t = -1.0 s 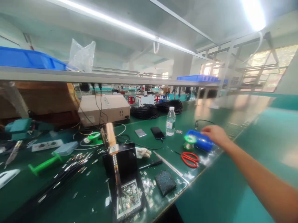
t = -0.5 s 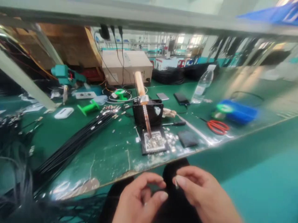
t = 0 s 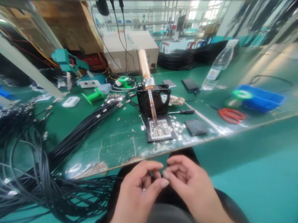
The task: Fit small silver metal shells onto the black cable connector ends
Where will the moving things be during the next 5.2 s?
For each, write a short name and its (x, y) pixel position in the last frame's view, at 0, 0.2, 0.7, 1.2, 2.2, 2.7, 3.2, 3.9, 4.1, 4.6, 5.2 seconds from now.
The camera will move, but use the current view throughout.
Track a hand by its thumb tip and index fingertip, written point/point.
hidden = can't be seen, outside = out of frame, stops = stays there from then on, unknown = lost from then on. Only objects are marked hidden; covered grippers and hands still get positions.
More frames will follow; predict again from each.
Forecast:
black cable with connector ends: (150, 183) (156, 188) (157, 175) (158, 175) (148, 176) (147, 173) (153, 178) (148, 174) (140, 169) (143, 160) (147, 148)
short piece of solder wire: (175, 172) (172, 173) (166, 174) (164, 172) hidden hidden hidden (169, 174) (177, 166) (176, 158) (166, 146)
left hand: (165, 179)/(164, 170) (171, 184)/(174, 179) (163, 176)/(162, 174) (164, 176)/(161, 175) (157, 170)/(157, 176) (158, 168)/(158, 170) (164, 174)/(165, 177) (158, 168)/(155, 181) (153, 164)/(152, 168) (155, 154)/(152, 157) (158, 143)/(155, 147)
right hand: (161, 173)/(165, 164) (162, 183)/(161, 169) (163, 170)/(167, 168) (165, 168)/(169, 168) (173, 170)/(164, 170) (173, 171)/(170, 181) (168, 177)/(158, 174) (176, 174)/(176, 183) (182, 166)/(182, 175) (181, 161)/(182, 165) (172, 150)/(170, 153)

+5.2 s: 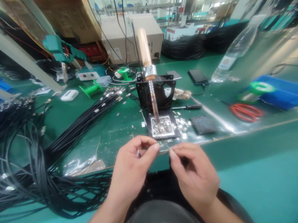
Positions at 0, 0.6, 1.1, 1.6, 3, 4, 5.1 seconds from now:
black cable with connector ends: (146, 147) (148, 141) (148, 138) (147, 137) stops
short piece of solder wire: (168, 147) (164, 142) (163, 141) (163, 141) (163, 139) stops
left hand: (159, 143)/(156, 146) (158, 137)/(157, 139) (157, 136)/(156, 138) (157, 135)/(156, 137) (157, 132)/(155, 135) stops
right hand: (174, 152)/(172, 155) (169, 146)/(170, 152) (168, 145)/(168, 151) (167, 144)/(168, 152) (166, 141)/(166, 148) (165, 139)/(163, 142) (168, 139)/(167, 141)

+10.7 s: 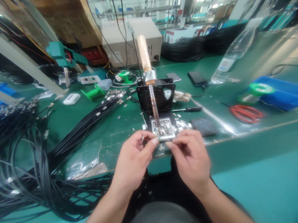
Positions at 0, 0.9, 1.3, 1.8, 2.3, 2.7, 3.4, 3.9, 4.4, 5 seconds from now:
right hand: (170, 141)/(171, 144) (170, 142)/(171, 145) (167, 142)/(167, 145) (164, 141)/(164, 143) (165, 140)/(165, 143) (165, 140)/(165, 143) (165, 141)/(165, 143) (170, 140)/(168, 141) stops

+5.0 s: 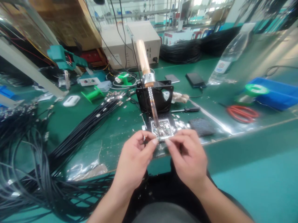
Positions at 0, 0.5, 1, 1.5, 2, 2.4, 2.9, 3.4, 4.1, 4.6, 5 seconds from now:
dark square sponge pad: (202, 127) (202, 127) (202, 127) (202, 127) (202, 127) (202, 127) (202, 127) (203, 128) (170, 170) (161, 158) (158, 150)
black cable with connector ends: (147, 139) (147, 139) (146, 141) (146, 139) (145, 139) (134, 147) (133, 151) (116, 180) (143, 172) (139, 157) (136, 151)
short piece of solder wire: (165, 140) (166, 139) (167, 141) (167, 140) (167, 140) (173, 143) (217, 125) hidden hidden hidden hidden
left hand: (158, 137)/(155, 140) (157, 137)/(155, 139) (156, 139)/(154, 142) (156, 136)/(155, 139) (156, 136)/(154, 139) (146, 141)/(144, 145) (139, 149)/(141, 149) (135, 168)/(133, 170) (157, 158)/(158, 151) (150, 147)/(152, 146) (147, 143)/(151, 140)
right hand: (170, 140)/(168, 141) (170, 140)/(169, 141) (171, 140)/(170, 142) (171, 140)/(170, 142) (172, 141)/(170, 142) (178, 142)/(177, 143) (217, 126)/(221, 126) (207, 127)/(212, 130) (183, 161)/(187, 170) (172, 151)/(169, 147) (168, 144)/(163, 137)

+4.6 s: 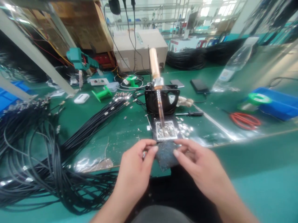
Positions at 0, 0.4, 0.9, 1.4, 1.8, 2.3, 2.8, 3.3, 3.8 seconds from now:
dark square sponge pad: (167, 154) (164, 147) (165, 150) (166, 153) (165, 151) (164, 150) (165, 152) (202, 139) (205, 134)
black cable with connector ends: (144, 154) (142, 148) (144, 156) (143, 161) (144, 157) (143, 152) (144, 155) (142, 157) (111, 145)
left hand: (155, 146)/(157, 145) (153, 141)/(155, 139) (154, 144)/(160, 142) (155, 147)/(160, 142) (154, 146)/(158, 144) (153, 143)/(157, 142) (153, 144)/(157, 142) (156, 150)/(160, 149) (134, 114)/(131, 130)
right hand: (176, 151)/(173, 147) (173, 143)/(167, 137) (174, 146)/(168, 140) (175, 149)/(169, 142) (174, 147)/(168, 141) (173, 146)/(168, 140) (174, 147)/(168, 142) (209, 132)/(204, 130) (174, 62)/(188, 77)

